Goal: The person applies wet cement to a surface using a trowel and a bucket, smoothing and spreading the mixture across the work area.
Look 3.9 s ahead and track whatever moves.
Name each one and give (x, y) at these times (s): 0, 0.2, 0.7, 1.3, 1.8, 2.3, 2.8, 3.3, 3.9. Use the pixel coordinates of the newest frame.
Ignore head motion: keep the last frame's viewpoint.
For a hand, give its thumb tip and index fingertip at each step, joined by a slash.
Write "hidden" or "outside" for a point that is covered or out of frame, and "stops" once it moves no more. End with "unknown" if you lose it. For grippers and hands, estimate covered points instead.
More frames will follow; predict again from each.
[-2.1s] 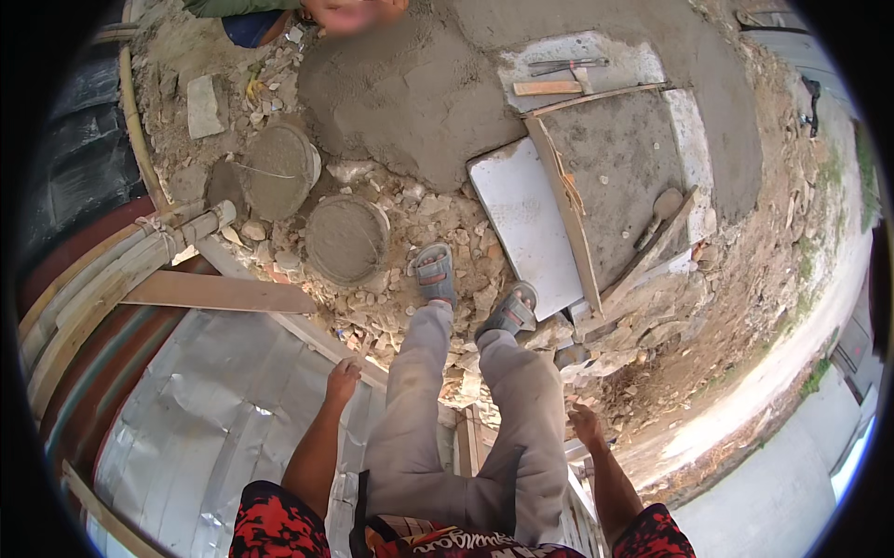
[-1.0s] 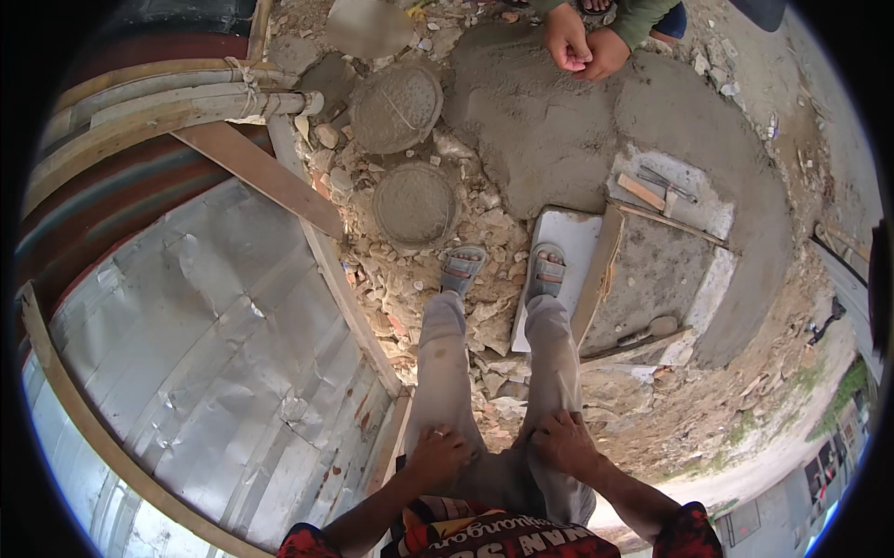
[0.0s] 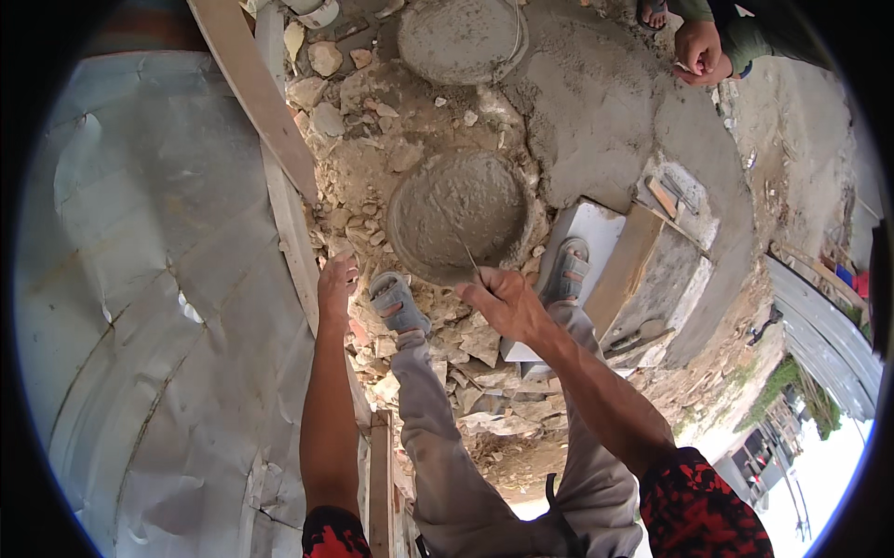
small cement bucket with wire handle: (460, 216) (473, 329) (513, 301) (565, 225) (513, 171) (488, 163) (590, 226) (725, 182) (717, 178)
left hand: (336, 258)/(345, 254) (396, 258)/(415, 260) (472, 272)/(486, 279) (538, 220)/(518, 229) (451, 161)/(433, 165) (427, 179)/(420, 180) (488, 257)/(493, 261) (512, 407)/(500, 398) (508, 376)/(500, 370)
right hand: (460, 288)/(485, 303) (534, 436)/(576, 431) (578, 256)/(592, 287) (624, 190)/(614, 203) (578, 150)/(575, 171) (558, 146)/(560, 168) (715, 239)/(707, 273) (741, 193)/(739, 209) (615, 137)/(623, 120)

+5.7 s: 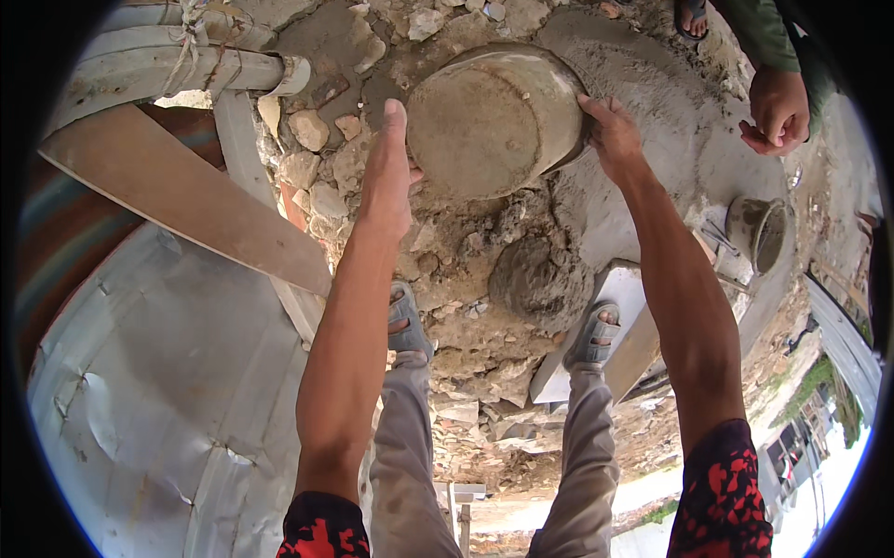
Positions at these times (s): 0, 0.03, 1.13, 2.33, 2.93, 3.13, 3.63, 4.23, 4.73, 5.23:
large cement bucket with wire handle: (496, 121) (501, 117) (510, 194) (705, 106) stops
cement trowel: (686, 368) (686, 368) (686, 368) (686, 368) (686, 368) (686, 368) (508, 181) (523, 47) (439, 29) outside
left hand: (396, 108)/(407, 121) (404, 94)/(409, 106) (403, 216)/(441, 208) (487, 509)/(472, 501) (513, 487)/(496, 478) (524, 465)/(506, 456) (515, 425)/(512, 408) (556, 419)/(555, 395) (559, 406)/(559, 383) (565, 404)/(563, 378)
right hand: (583, 96)/(589, 105) (588, 99)/(595, 108) (738, 171)/(729, 215) (630, 400)/(636, 399) (651, 374)/(651, 381) (664, 390)/(669, 385) (556, 243)/(562, 215) (548, 71)/(560, 74) (480, 47)/(491, 39) (512, 5)/(533, 14)

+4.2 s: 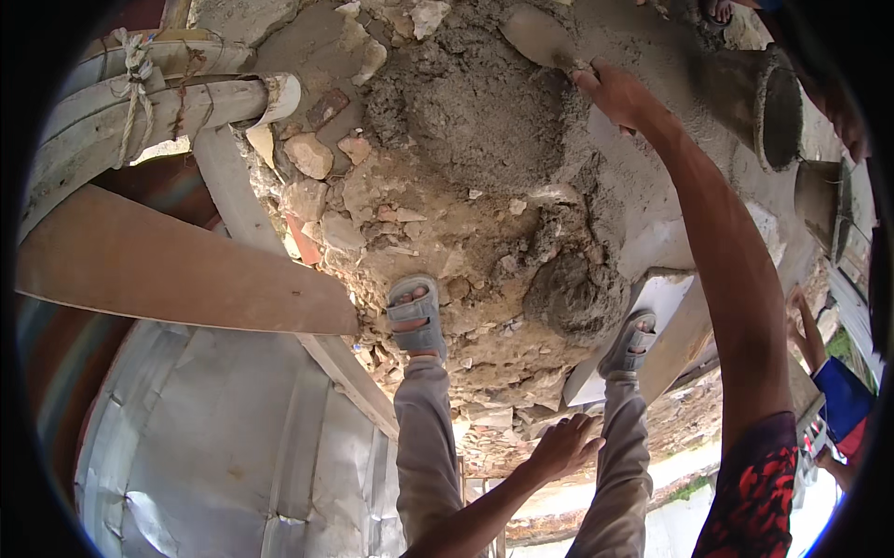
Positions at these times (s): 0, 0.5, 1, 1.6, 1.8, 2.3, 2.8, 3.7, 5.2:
cement trowel: (542, 39) (442, 22) outside (441, 25) outside (371, 102) (330, 163) (324, 222) (272, 209)
left hand: (598, 443)/(596, 419) (601, 434)/(600, 409) (608, 435)/(606, 407) (605, 433)/(601, 406) (608, 433)/(603, 405) (605, 436)/(600, 406) (604, 436)/(601, 408) (599, 437)/(595, 419) (584, 426)/(594, 420)
right hand: (581, 72)/(593, 73) (503, 47)/(514, 35) outside/(559, 2) (477, 32)/(495, 24) (496, 21)/(508, 7) (438, 142)/(426, 113) (388, 206)/(383, 184) (373, 265)/(370, 235) (292, 235)/(311, 228)

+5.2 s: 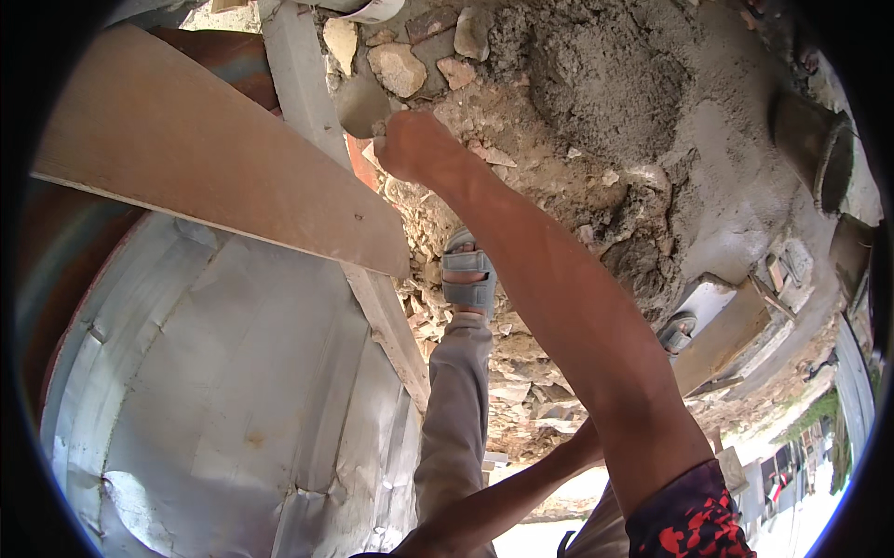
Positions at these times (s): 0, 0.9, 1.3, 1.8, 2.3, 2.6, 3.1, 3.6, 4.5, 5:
cement trowel: (365, 109) (409, 183) (471, 114) (570, 42) (529, 88) outside (505, 55) (432, 181) (571, 92) outside
left hand: (642, 415)/(648, 410) (649, 428)/(651, 416) (635, 421)/(638, 416) (636, 425)/(646, 413) (657, 435)/(658, 401) (660, 435)/(660, 399) (663, 430)/(662, 394) (644, 431)/(646, 416) (654, 440)/(656, 403) (646, 430)/(642, 393)
right hand: (379, 145)/(401, 143) (438, 228)/(444, 216) (504, 201)/(512, 192) (553, 83)/(536, 95) (607, 133)/(623, 128) (592, 41)/(606, 40) (560, 120)/(574, 109) (481, 238)/(489, 219) (634, 124)/(645, 106) (656, 18)/(674, 26)

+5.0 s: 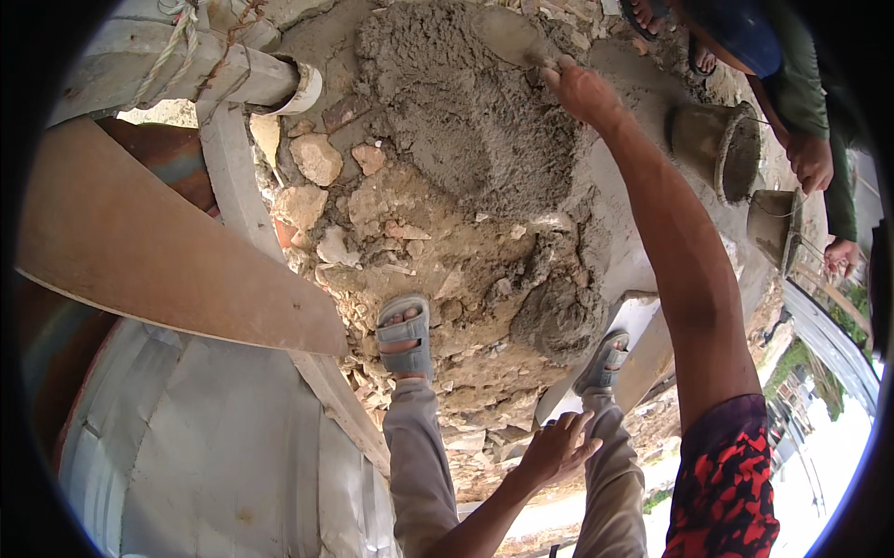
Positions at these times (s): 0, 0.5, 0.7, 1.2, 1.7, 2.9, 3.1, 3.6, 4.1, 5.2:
cement trowel: (513, 39) (536, 58) (469, 53) (516, 51) (416, 70) (360, 110) (441, 95) (468, 169) (569, 238) (535, 114)
right hand: (542, 72)/(560, 74) (532, 91)/(522, 109) (501, 80)/(518, 92) (511, 75)/(500, 101) (456, 98)/(478, 111) (384, 167)/(393, 153) (464, 148)/(482, 154) (488, 227)/(485, 238) (574, 294)/(585, 292) (556, 156)/(560, 158)

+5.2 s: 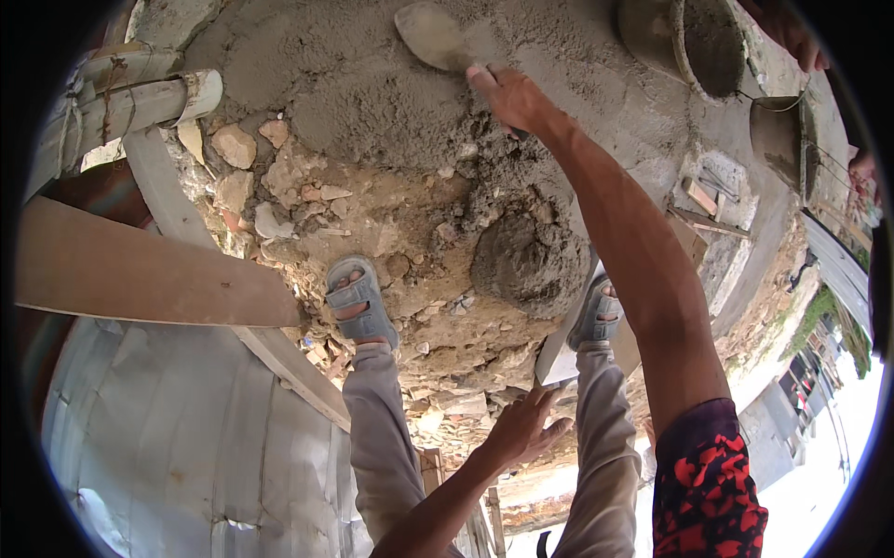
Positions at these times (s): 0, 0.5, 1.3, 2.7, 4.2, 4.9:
cement trowel: (436, 39) (525, 137) (429, 0) (346, 140) (577, 277) (572, 322)
left hand: (568, 423)/(561, 388) (574, 428)/(564, 391) (581, 424)/(571, 381) (571, 420)/(560, 379) (570, 428)/(559, 400) (563, 448)/(550, 427)
right hand: (468, 76)/(486, 80) (518, 187)/(511, 202) (420, 28)/(443, 38) (389, 155)/(420, 146) (583, 323)/(588, 327) (570, 358)/(562, 364)

